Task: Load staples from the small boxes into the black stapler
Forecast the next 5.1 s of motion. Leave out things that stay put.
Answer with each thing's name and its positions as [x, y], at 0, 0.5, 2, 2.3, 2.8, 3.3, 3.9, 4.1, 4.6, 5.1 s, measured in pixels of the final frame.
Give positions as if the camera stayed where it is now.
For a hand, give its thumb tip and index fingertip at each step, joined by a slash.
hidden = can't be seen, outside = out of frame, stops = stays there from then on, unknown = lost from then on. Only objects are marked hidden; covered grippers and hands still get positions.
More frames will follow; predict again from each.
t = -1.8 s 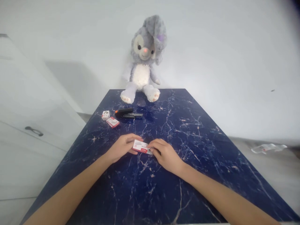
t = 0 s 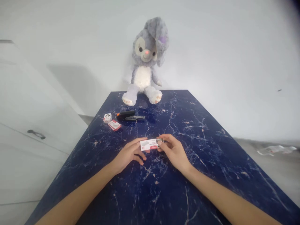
red and white staple box: [149, 145] [149, 143] [151, 148] [150, 145] [151, 146] [145, 141] [113, 121] hidden hidden hidden
left hand: [142, 141]/[147, 139] [145, 144]/[146, 139] [148, 155]/[149, 147] [147, 151]/[148, 143] [148, 152]/[149, 145] [144, 145]/[144, 139] [110, 123]/[110, 122] [118, 119]/[117, 113] [123, 118]/[121, 111] [121, 121]/[120, 111]
right hand: [159, 141]/[159, 139] [161, 139]/[159, 137] [159, 142]/[158, 141] [163, 137]/[160, 138] [159, 143]/[155, 140] [153, 153]/[151, 135] [145, 122]/[145, 117] [145, 122]/[144, 116] [145, 122]/[142, 117] [142, 121]/[137, 122]

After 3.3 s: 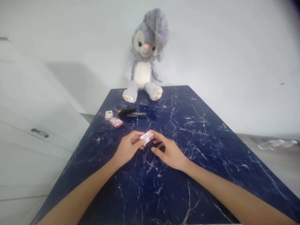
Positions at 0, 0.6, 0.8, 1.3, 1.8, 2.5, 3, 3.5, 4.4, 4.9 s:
red and white staple box: [147, 137] [114, 119] hidden hidden hidden [120, 117] [120, 117] [117, 118] [117, 122] [118, 120]
left hand: [145, 141]/[145, 136] [112, 121]/[111, 119] [119, 117]/[118, 111] [124, 116]/[122, 109] [122, 118]/[120, 109] [122, 120]/[119, 109] [122, 120]/[119, 109] [120, 117]/[112, 107] [110, 120]/[107, 121] [107, 120]/[108, 118]
right hand: [155, 148]/[152, 131] [146, 119]/[146, 114] [146, 119]/[145, 113] [145, 119]/[143, 114] [143, 118]/[138, 119] [142, 117]/[139, 119] [137, 117]/[135, 120] [137, 116]/[134, 117] [125, 125]/[124, 122] [119, 124]/[120, 122]

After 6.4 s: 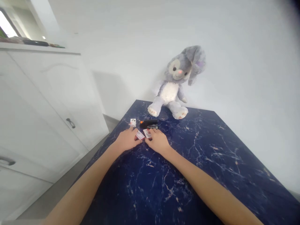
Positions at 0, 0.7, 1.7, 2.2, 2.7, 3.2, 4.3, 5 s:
black stapler with orange button: [149, 124] [148, 124] [192, 168] [191, 168] [190, 167] [190, 169] [198, 170] [196, 170]
red and white staple box: [147, 133] hidden [189, 154] [193, 155] [193, 155] [193, 159] stops
white staple box with red-bordered label: [140, 135] [139, 130] [171, 186] [199, 191] stops
red and white staple box: hidden hidden [138, 151] [142, 154] [147, 157] [153, 160] [182, 182] [181, 182]
small white box with black picture: [133, 122] [133, 121] [168, 162] [167, 158] [169, 161] [173, 156] stops
left hand: [141, 140]/[137, 135] [142, 136]/[138, 128] [174, 203]/[174, 181] [150, 156]/[158, 147] [168, 174]/[176, 162] [186, 181]/[180, 157] [181, 182]/[180, 171] [178, 169]/[180, 165]
right hand: [147, 139]/[148, 135] [148, 119]/[146, 120] [196, 155]/[190, 154] [209, 168]/[195, 160] [207, 168]/[195, 157] [208, 170]/[196, 160] [216, 180]/[217, 179] [208, 178]/[212, 179]

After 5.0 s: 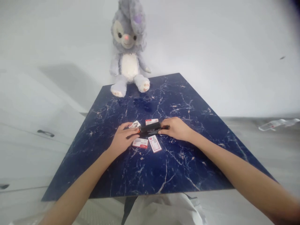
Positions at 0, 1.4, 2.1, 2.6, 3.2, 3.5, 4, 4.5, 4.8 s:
white staple box with red-bordered label: [155, 144] [153, 142] [148, 145] [138, 134] [146, 138] [148, 136] [152, 140] [157, 145] [157, 143]
left hand: [137, 135]/[139, 132] [139, 150]/[141, 140] [142, 144]/[146, 142] [134, 133]/[136, 134] [139, 138]/[144, 136] [140, 139]/[145, 137] [146, 149]/[152, 142] [136, 146]/[142, 141] [143, 148]/[146, 140]
right hand: [159, 132]/[162, 132] [160, 147]/[160, 144] [155, 154]/[151, 135] [158, 142]/[154, 133] [157, 144]/[155, 131] [159, 135]/[159, 131] [158, 139]/[156, 134] [159, 144]/[158, 140] [155, 151]/[149, 139]

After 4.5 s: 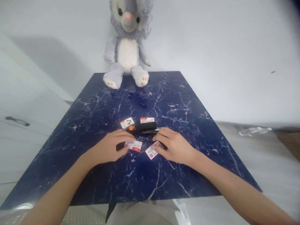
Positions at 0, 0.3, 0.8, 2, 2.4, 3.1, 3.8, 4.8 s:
red and white staple box: [134, 146] [141, 145] [148, 149] [150, 150] [142, 145] [143, 141] [139, 140] [141, 142]
left hand: [127, 146]/[135, 141] [135, 150]/[140, 141] [141, 161]/[142, 133] [138, 148]/[143, 141] [135, 143]/[137, 142] [134, 141]/[136, 136] [132, 140]/[134, 135] [134, 142]/[136, 138]
right hand: [154, 146]/[153, 141] [149, 154]/[144, 140] [154, 152]/[151, 148] [153, 153]/[144, 150] [150, 152]/[145, 138] [150, 149]/[149, 135] [155, 140]/[153, 137] [153, 144]/[151, 142]

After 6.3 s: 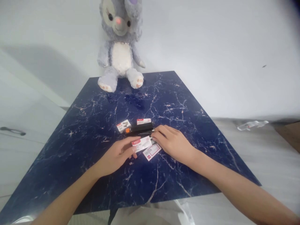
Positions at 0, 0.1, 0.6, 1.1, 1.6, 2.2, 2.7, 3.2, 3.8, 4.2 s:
red and white staple box: [142, 144] [141, 144] [139, 140] [139, 137] [140, 139] [138, 146] stops
left hand: [136, 147]/[140, 138] [135, 146]/[139, 138] [133, 141]/[136, 136] [133, 141]/[134, 135] [135, 143]/[134, 137] [134, 148]/[136, 141] [124, 137]/[123, 134] [129, 137]/[129, 132] [132, 136]/[131, 128] [131, 136]/[131, 128]
right hand: [158, 137]/[154, 137] [158, 138]/[154, 138] [161, 125]/[160, 126] [160, 130]/[157, 130] [157, 133]/[155, 132] [160, 130]/[159, 129] [162, 130]/[161, 126] [164, 131]/[162, 129] [160, 131]/[157, 132] [159, 131]/[160, 132]

